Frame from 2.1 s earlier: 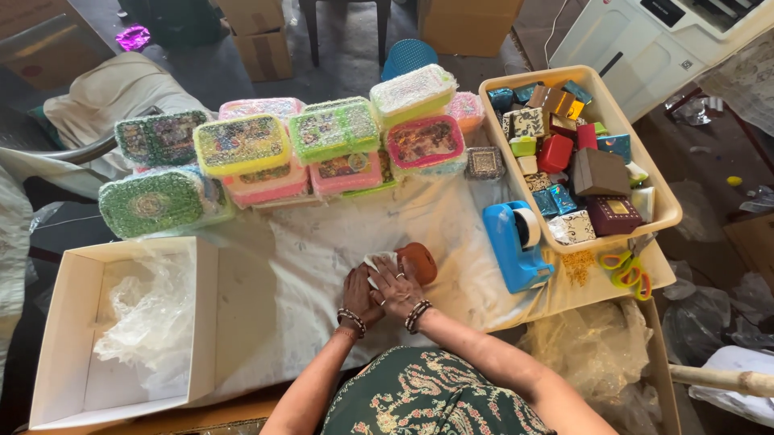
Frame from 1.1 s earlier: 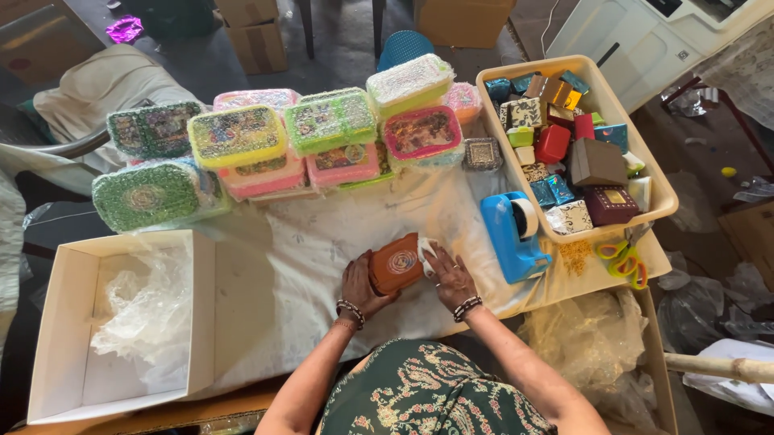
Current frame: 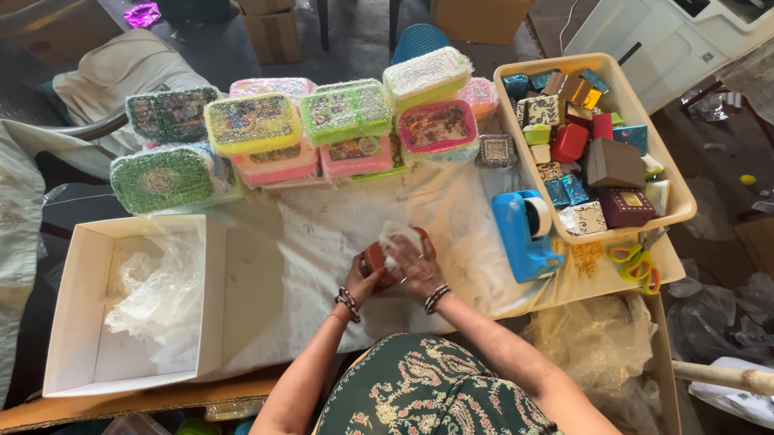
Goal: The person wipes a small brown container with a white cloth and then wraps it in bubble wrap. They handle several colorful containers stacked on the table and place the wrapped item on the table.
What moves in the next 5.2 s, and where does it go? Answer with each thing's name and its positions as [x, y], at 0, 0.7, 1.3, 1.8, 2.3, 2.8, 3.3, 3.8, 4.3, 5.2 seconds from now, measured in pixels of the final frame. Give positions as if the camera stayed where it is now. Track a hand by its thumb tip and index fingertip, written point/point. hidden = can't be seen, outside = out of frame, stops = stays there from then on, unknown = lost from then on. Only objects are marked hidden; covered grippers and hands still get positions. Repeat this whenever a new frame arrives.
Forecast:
small brown container: [394, 257] [390, 264] [396, 261] [418, 259] [414, 271] [417, 276] [420, 268] [411, 263] [401, 280] [412, 272]
white cloth: [399, 239] [398, 235] [416, 242] [384, 249] [427, 237] [422, 245] [429, 233] [401, 237] [422, 261] [409, 250]
left hand: [381, 268]/[370, 252] [383, 270]/[370, 255] [388, 273]/[374, 256] [403, 282]/[386, 266] [411, 291]/[401, 266] [415, 294]/[405, 271] [418, 291]/[407, 265] [418, 279]/[409, 261] [401, 302]/[393, 266] [412, 284]/[405, 274]
right hand: [393, 268]/[386, 244] [400, 251]/[393, 231] [430, 273]/[409, 247] [400, 270]/[392, 253] [431, 250]/[427, 238] [428, 256]/[427, 248] [445, 235]/[440, 233] [412, 245]/[411, 240] [431, 258]/[418, 260] [409, 265]/[410, 255]

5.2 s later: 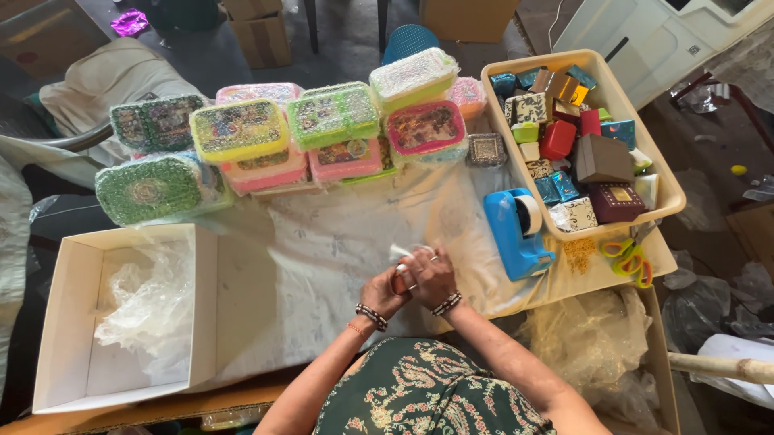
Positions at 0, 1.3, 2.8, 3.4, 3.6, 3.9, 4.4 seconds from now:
small brown container: [408, 274] [421, 270] [402, 278] [422, 263] [414, 268] [417, 264] [410, 268]
white cloth: [404, 253] [447, 248] [414, 249] [394, 255] [418, 242] [427, 235] [413, 241]
left hand: [408, 286]/[401, 276] [414, 290]/[404, 265] [403, 297]/[390, 267] [404, 283]/[400, 279] [415, 284]/[404, 261] stops
right hand: [404, 268]/[405, 257] [447, 244]/[441, 246] [427, 243]/[420, 248] [398, 266]/[399, 256] [420, 247]/[422, 241] [435, 231]/[436, 232] [415, 245]/[416, 238]

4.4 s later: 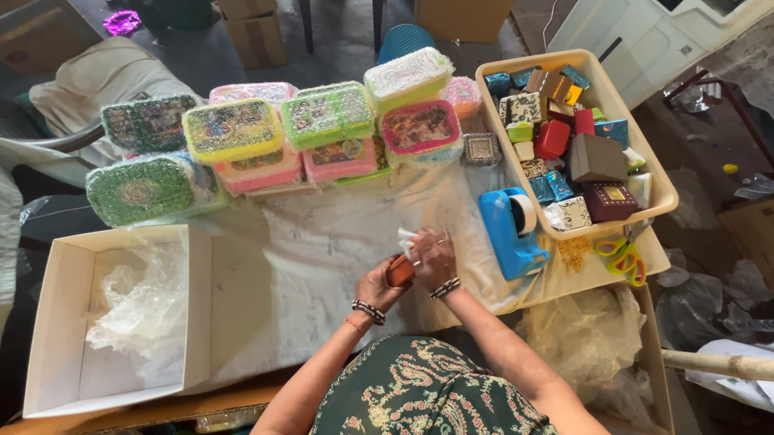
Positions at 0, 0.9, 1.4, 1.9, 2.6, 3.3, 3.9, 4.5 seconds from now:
small brown container: [405, 267] [399, 261] [392, 274] [400, 271] [409, 272] [422, 264] [417, 266] [408, 266]
white cloth: [408, 240] [392, 239] [391, 247] [416, 242] [413, 241] [393, 257] [428, 239] [396, 245]
left hand: [409, 280]/[398, 261] [404, 271]/[394, 258] [402, 293]/[383, 261] [399, 292]/[384, 258] [413, 287]/[403, 266] [401, 283]/[397, 271] [411, 289]/[401, 264] [414, 280]/[401, 273]
right hand: [410, 245]/[411, 237] [397, 251]/[400, 241] [406, 244]/[398, 249] [426, 239]/[422, 241] [418, 247]/[420, 242] [399, 271]/[398, 261] [446, 230]/[437, 234] [401, 250]/[403, 242]

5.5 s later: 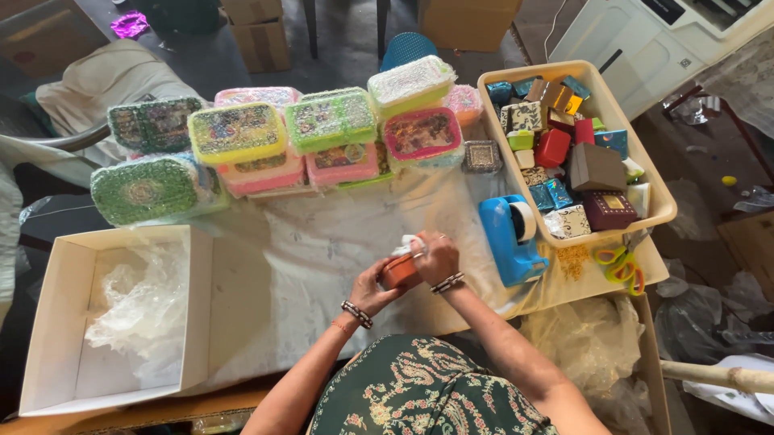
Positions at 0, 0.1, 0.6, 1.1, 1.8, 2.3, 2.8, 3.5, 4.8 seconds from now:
small brown container: [404, 269] [408, 268] [413, 274] [401, 245] [396, 256] [400, 254] [402, 250] [393, 257] [395, 260]
white cloth: [409, 244] [391, 251] [420, 247] [457, 231] [409, 232] [386, 239] [378, 246] [412, 235] [406, 234]
left hand: [404, 288]/[396, 255] [404, 293]/[396, 269] [409, 294]/[402, 263] [389, 273]/[393, 244] [393, 285]/[369, 243] [391, 281]/[370, 242] [388, 283]/[373, 248] [390, 286]/[364, 247] [388, 277]/[364, 243]
right hand: [415, 240]/[416, 240] [399, 257]/[403, 251] [426, 247]/[428, 242] [466, 231]/[469, 231] [407, 250]/[405, 228] [390, 269]/[382, 247] [383, 276]/[372, 257] [417, 256]/[412, 234] [410, 248]/[404, 232]

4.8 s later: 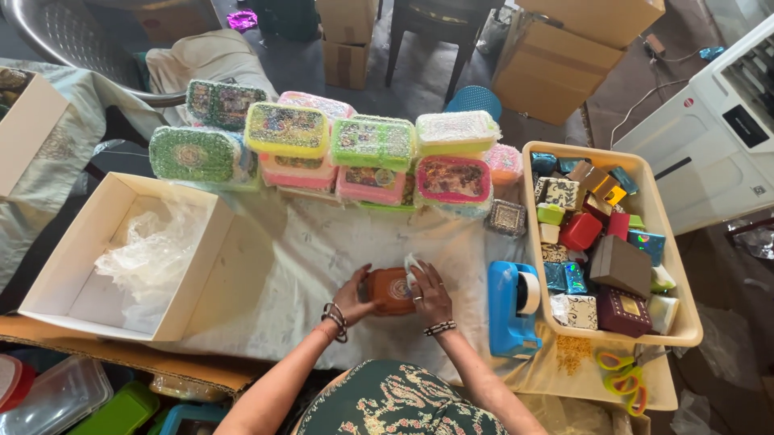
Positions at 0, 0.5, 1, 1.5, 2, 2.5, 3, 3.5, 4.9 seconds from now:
white cloth: [412, 268] [414, 265] [421, 271] [403, 271] [400, 282] [429, 286] [404, 286] [401, 289] [404, 263]
left hand: [384, 305]/[371, 265] [382, 291]/[377, 273] [380, 294]/[374, 275] [383, 295]/[376, 275] [383, 295]/[374, 274] [389, 291]/[376, 265] [394, 279]/[394, 282] [386, 277]/[388, 275] [393, 321]/[375, 266]
right hand: [413, 283]/[411, 265] [409, 285]/[410, 270] [415, 275]/[415, 258] [405, 293]/[399, 272] [399, 314]/[395, 287] [435, 291]/[448, 277] [405, 306]/[413, 277] [431, 279]/[422, 282] [401, 281]/[401, 259]

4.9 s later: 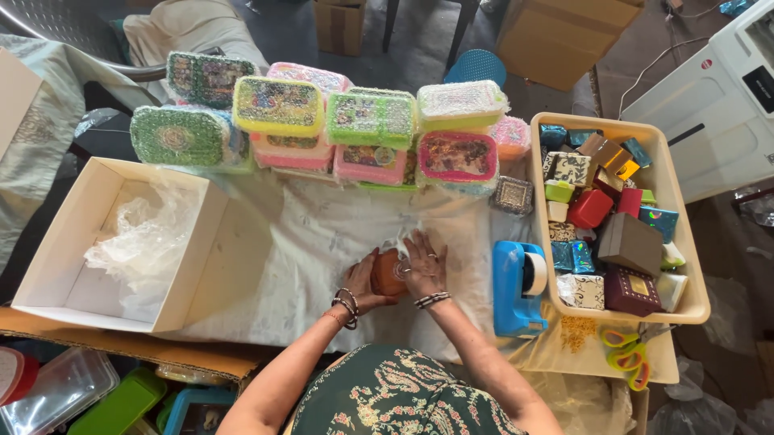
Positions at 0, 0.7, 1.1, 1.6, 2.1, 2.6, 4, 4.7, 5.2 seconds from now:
white cloth: [406, 244] [420, 249] [395, 264] [408, 260] [407, 264] [406, 267] [412, 243] [435, 246] [422, 246]
left hand: [396, 303]/[377, 248] [395, 302]/[377, 248] [389, 299]/[373, 250] [388, 298]/[375, 249] [392, 300]/[374, 247] [386, 297]/[374, 250] [390, 281]/[382, 261] [414, 283]/[413, 271] [414, 285]/[415, 290]
right hand: [403, 262]/[403, 239] [418, 266]/[422, 246] [388, 286]/[386, 277] [381, 285]/[384, 257] [398, 263]/[401, 238] [372, 300]/[377, 265] [409, 261]/[408, 243] [423, 265]/[436, 240] [413, 266]/[422, 241]

